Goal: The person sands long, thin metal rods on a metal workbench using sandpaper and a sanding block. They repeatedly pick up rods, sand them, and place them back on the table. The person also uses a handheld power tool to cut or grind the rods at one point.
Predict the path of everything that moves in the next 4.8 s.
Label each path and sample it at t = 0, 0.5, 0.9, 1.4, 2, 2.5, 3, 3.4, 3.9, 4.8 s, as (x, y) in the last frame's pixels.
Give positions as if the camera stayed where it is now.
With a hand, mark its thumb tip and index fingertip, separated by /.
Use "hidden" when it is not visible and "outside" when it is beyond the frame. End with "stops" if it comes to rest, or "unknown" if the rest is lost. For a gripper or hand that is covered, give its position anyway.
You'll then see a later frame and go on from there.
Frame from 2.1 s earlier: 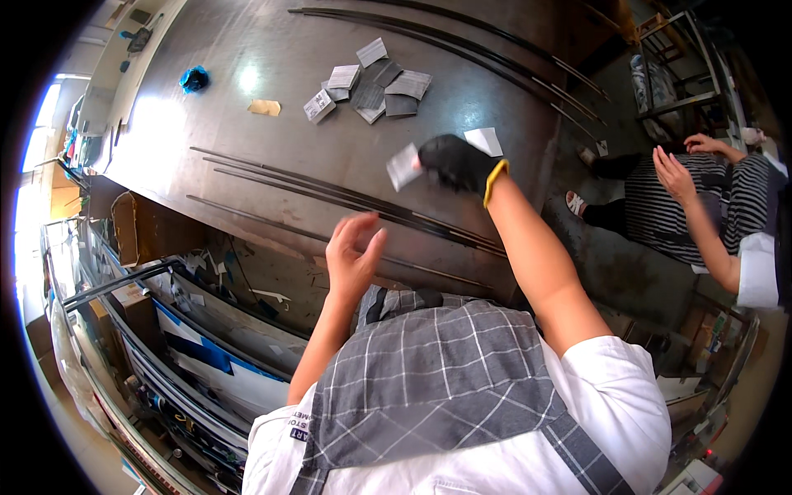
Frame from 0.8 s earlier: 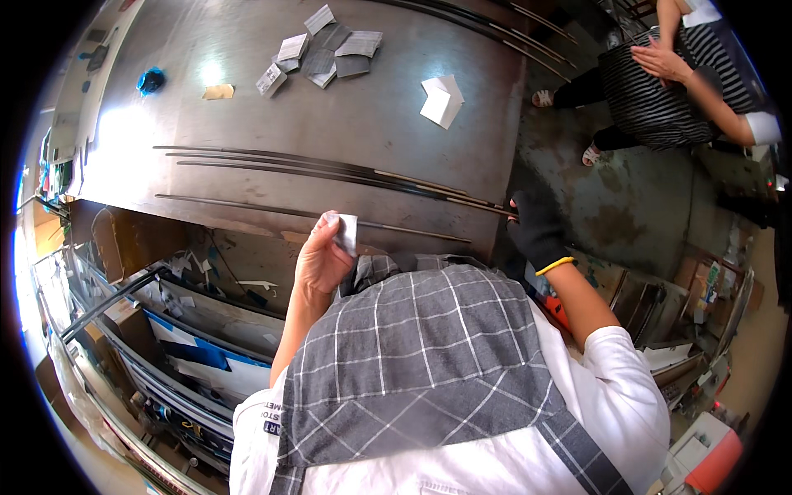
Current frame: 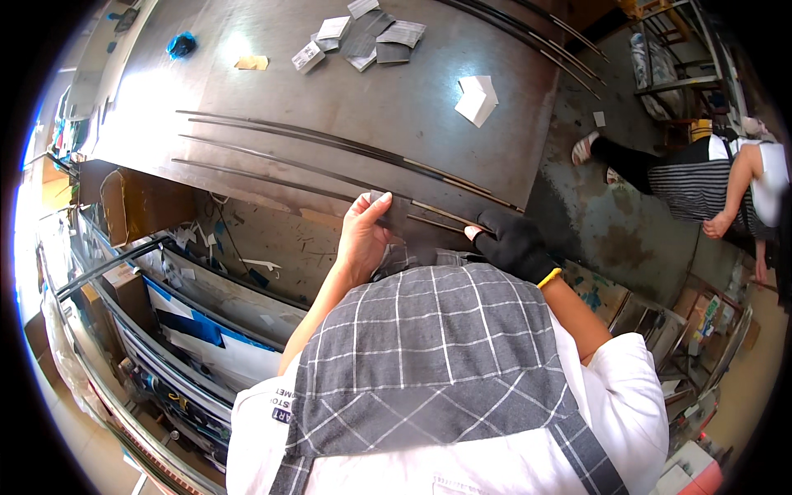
long thin dark metal rod: (340, 176) (341, 178) (340, 177) (340, 181) (338, 181) (334, 184) (329, 184) (328, 188) (325, 194) (323, 172)
dark gray square sheet: (390, 210) (390, 208) (391, 209) (392, 212) (400, 220) (400, 219) (396, 190) (385, 203) (380, 212) hidden
left hand: (382, 195)/(384, 192) (385, 193)/(381, 195) (382, 194)/(379, 197) (386, 198)/(387, 192) (397, 198)/(403, 197) (381, 191)/(398, 198) (372, 203)/(389, 196) (374, 203)/(383, 194) (363, 204)/(371, 199) (357, 214)/(364, 201)
right hand: (470, 230)/(482, 229) (469, 234)/(479, 229) (469, 235)/(478, 229) (465, 235)/(479, 232) (414, 209)/(435, 213) (425, 211)/(437, 229) (440, 223)/(445, 217) (428, 226)/(430, 236) (423, 228)/(419, 235) (406, 73)/(406, 67)

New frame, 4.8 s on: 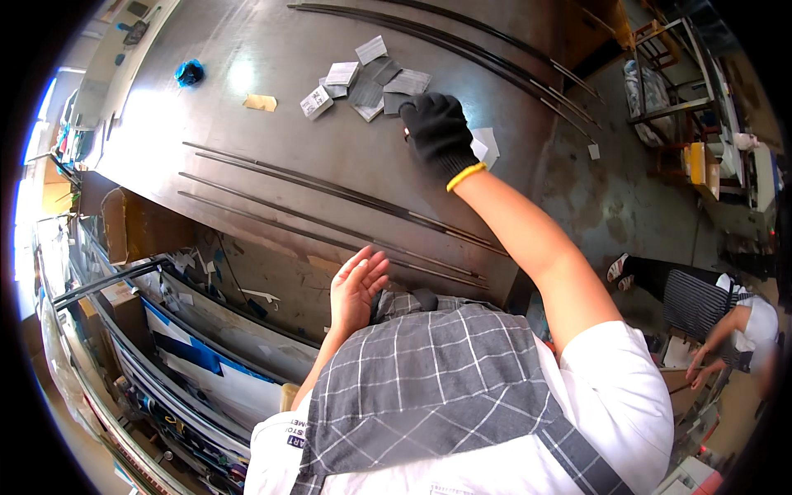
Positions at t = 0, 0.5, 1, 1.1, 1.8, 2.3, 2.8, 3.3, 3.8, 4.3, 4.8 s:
long thin dark metal rod: (346, 197) (346, 197) (346, 197) (346, 197) (347, 213) stops
dark gray square sheet: (397, 104) (389, 203) (372, 216) (354, 219) (387, 263) (397, 258) (398, 257) (399, 255) (399, 253) (402, 260) (366, 244)
white backing paper: hidden hidden (418, 208) (455, 167) (458, 153) stops
left hand: (361, 261)/(368, 247) (376, 226)/(369, 203) (358, 206)/(377, 192) (334, 202)/(367, 190) (372, 248)/(375, 244) (387, 235)/(384, 242) (389, 232)/(385, 246) (390, 231)/(385, 244) (389, 233)/(390, 236) (392, 238)/(399, 239) (351, 235)/(370, 228)
right hand: (410, 123)/(410, 117) (393, 199)/(393, 185) (433, 203)/(438, 204) (461, 176)/(474, 177) (476, 266)/(482, 254) (467, 274)/(473, 264) (467, 274)/(473, 264) (467, 274)/(473, 267) (465, 274)/(472, 267) (413, 252)/(428, 251) (442, 266)/(444, 254)

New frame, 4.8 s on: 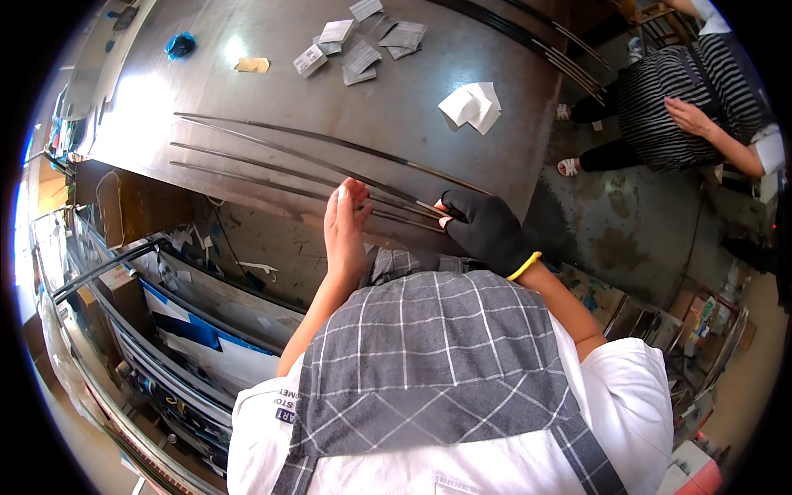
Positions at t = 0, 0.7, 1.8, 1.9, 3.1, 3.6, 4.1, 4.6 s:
dark gray square sheet: (363, 198) (386, 208) hidden hidden hidden hidden hidden hidden
dark gray square sheet: (360, 57) (360, 57) (360, 57) (360, 57) (402, 154) (373, 176) (369, 180) (365, 191)
white backing paper: hidden hidden hidden hidden hidden (410, 177) (455, 95) (455, 95)
left hand: (347, 191)/(367, 184) (378, 206)/(385, 197) (368, 193)/(375, 193) (366, 193)/(373, 196) (402, 171)/(409, 148) (364, 173)/(372, 162) (353, 186)/(362, 172) (366, 197)/(356, 186)
right hand: (442, 221)/(444, 210) (430, 232)/(429, 238) (427, 220)/(429, 215) (428, 217)/(431, 211) (416, 146)/(420, 170) (417, 172)/(419, 177) (453, 186)/(459, 172) (456, 201)/(463, 189)

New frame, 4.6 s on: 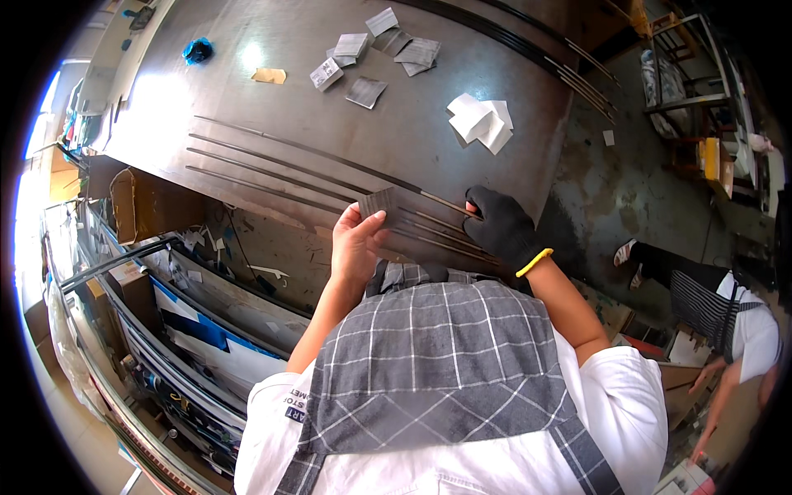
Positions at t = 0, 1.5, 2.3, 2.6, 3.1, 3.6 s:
dark gray square sheet: (379, 205) (398, 204) (398, 204) (398, 205) (405, 214) (402, 213)
left hand: (379, 211)/(370, 200) (394, 189)/(393, 189) (395, 188)/(392, 188) (397, 193)/(396, 189) (401, 192)/(404, 200) (377, 184)/(399, 196)
right hand: (467, 218)/(474, 207) (467, 228)/(472, 213) (466, 228)/(471, 214) (442, 217)/(457, 211) (418, 206)/(442, 208) (432, 213)/(442, 213)

